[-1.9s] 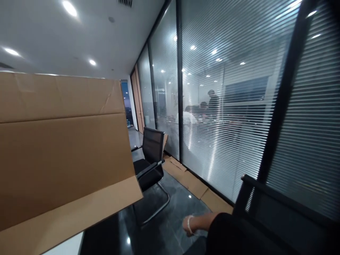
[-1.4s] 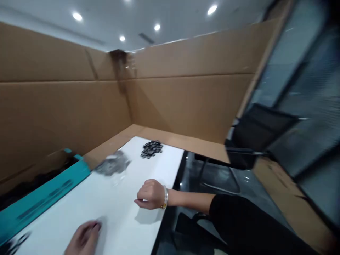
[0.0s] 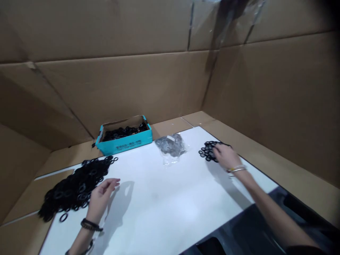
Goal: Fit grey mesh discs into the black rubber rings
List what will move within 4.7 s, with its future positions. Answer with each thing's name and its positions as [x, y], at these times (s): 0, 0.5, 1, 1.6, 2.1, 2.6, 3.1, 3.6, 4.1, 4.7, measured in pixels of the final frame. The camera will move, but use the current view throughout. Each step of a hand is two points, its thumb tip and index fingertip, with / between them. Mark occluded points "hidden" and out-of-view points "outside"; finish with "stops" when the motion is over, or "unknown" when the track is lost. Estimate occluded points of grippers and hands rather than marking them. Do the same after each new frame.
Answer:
black rubber ring: hidden hidden hidden [136, 180] [140, 184] [146, 189] [147, 190] [147, 193] stops
grey mesh disc: hidden hidden hidden hidden [156, 170] [148, 187] [147, 191] [147, 193] [148, 194] hidden
left hand: [118, 181]/[119, 182] [90, 182]/[92, 181] [91, 172]/[90, 171] [137, 184]/[135, 177] [141, 186]/[139, 181] [146, 193]/[144, 188] [147, 195]/[146, 189] [149, 196]/[147, 197] [147, 196]/[145, 198] [148, 195]/[146, 195]
right hand: [214, 149]/[213, 152] [226, 149]/[225, 152] [202, 149]/[200, 145] [172, 155]/[171, 155] [155, 167]/[158, 168] [147, 188]/[151, 182] [147, 194]/[149, 191] [146, 192]/[149, 193] [148, 194]/[150, 196] [146, 198]/[152, 198]

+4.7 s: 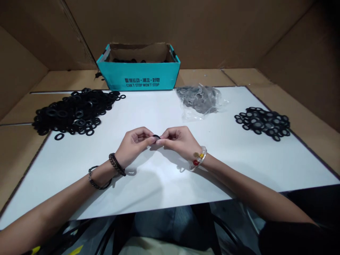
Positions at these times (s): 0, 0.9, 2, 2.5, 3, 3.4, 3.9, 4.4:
left hand: [158, 139]/[154, 140] [153, 139]/[152, 140] [158, 143]/[154, 143] [156, 139]/[152, 140] [155, 137]/[149, 141] [156, 142]/[152, 141] [154, 144]/[150, 144] [155, 139]/[154, 133]
right hand: [154, 142]/[161, 145] [156, 140]/[162, 147] [155, 145]/[163, 153] [154, 140]/[162, 150] [156, 138]/[157, 145] [156, 142]/[161, 151] [156, 145]/[159, 151] [157, 138]/[159, 147]

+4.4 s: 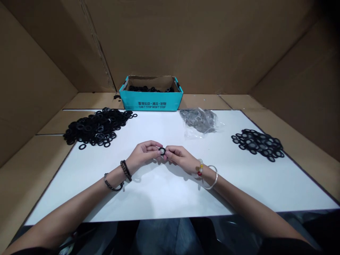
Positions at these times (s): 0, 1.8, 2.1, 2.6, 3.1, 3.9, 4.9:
black rubber ring: [162, 151] hidden [255, 144] stops
grey mesh disc: [162, 151] hidden [255, 144] stops
black rubber ring: hidden hidden hidden [125, 122] [159, 146] [165, 156] [166, 158]
grey mesh disc: hidden hidden hidden hidden [192, 132] [166, 156] [166, 158]
left hand: [163, 153]/[162, 147] [115, 124]/[113, 124] [117, 124]/[114, 125] [128, 122]/[127, 124] [159, 146]/[156, 150] [165, 158]/[163, 159] [166, 159]/[164, 159]

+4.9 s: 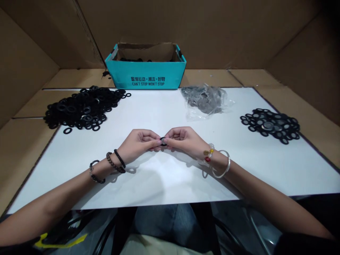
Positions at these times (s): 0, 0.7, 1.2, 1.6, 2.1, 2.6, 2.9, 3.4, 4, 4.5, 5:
black rubber ring: [163, 142] [162, 137] [164, 140] [162, 139] [160, 138] [158, 139] [156, 134] [155, 131] [155, 135] [156, 137] [169, 129]
grey mesh disc: [163, 142] [162, 138] [161, 139] [160, 139] [160, 140] [158, 137] [157, 135] [155, 132] [155, 135] [156, 137] [169, 129]
left hand: [163, 142]/[160, 142] [160, 139]/[159, 138] [163, 141]/[160, 141] [160, 141]/[161, 143] [158, 138]/[159, 140] [160, 137]/[158, 139] [157, 134]/[154, 136] [159, 133]/[155, 137] [159, 135]/[157, 140] [160, 135]/[159, 140] [153, 126]/[151, 122]
right hand: [162, 140]/[165, 143] [165, 138]/[166, 141] [165, 141]/[167, 145] [163, 141]/[170, 147] [164, 141]/[169, 148] [159, 141]/[161, 148] [153, 137]/[164, 143] [158, 136]/[158, 138] [157, 140]/[157, 127] [158, 143]/[154, 127] [173, 130]/[176, 123]

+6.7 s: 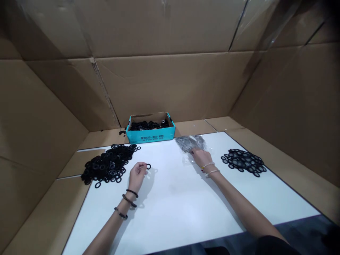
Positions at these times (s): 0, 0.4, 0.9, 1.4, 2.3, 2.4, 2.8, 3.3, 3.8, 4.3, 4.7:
black rubber ring: [148, 166] [156, 171] [167, 177] [168, 180] [168, 180] [168, 180] [165, 178] [167, 181] [166, 177] [167, 180] [170, 182]
grey mesh disc: hidden [179, 164] [174, 175] [171, 178] [170, 180] [170, 180] [172, 176] [170, 181] [170, 180] [167, 180] [170, 183]
left hand: [147, 165]/[146, 166] [155, 171]/[153, 171] [167, 178]/[163, 178] [167, 180]/[167, 180] [168, 180]/[166, 182] [168, 181]/[166, 182] [166, 179]/[165, 180] [168, 180]/[167, 181] [166, 178]/[165, 176] [168, 181]/[165, 178] [171, 184]/[168, 185]
right hand: [193, 153]/[192, 155] [179, 163]/[180, 165] [173, 176]/[177, 176] [172, 178]/[174, 179] [171, 181]/[170, 180] [171, 180]/[171, 181] [173, 175]/[174, 177] [174, 183]/[173, 187] [173, 180]/[173, 182] [170, 180]/[169, 181] [170, 182]/[171, 184]

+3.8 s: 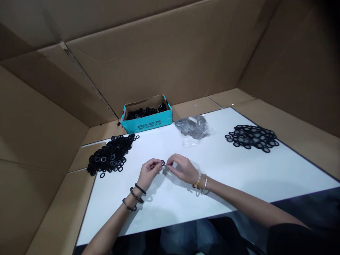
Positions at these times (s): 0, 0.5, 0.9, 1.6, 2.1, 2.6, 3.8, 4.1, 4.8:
black rubber ring: [162, 163] [163, 165] [166, 168] [167, 171] stops
left hand: [162, 164]/[162, 162] [164, 167]/[162, 164] [167, 169]/[165, 170] [165, 172]/[165, 172] [166, 171]/[166, 174] [163, 171]/[164, 172] [166, 173]/[168, 172] stops
right hand: [167, 166]/[168, 167] [164, 166]/[166, 167] [165, 167]/[168, 169] [169, 171]/[170, 175] [167, 172]/[172, 178] [167, 174]/[171, 178] [166, 170]/[171, 175] [166, 170]/[171, 176] [166, 169]/[170, 179]

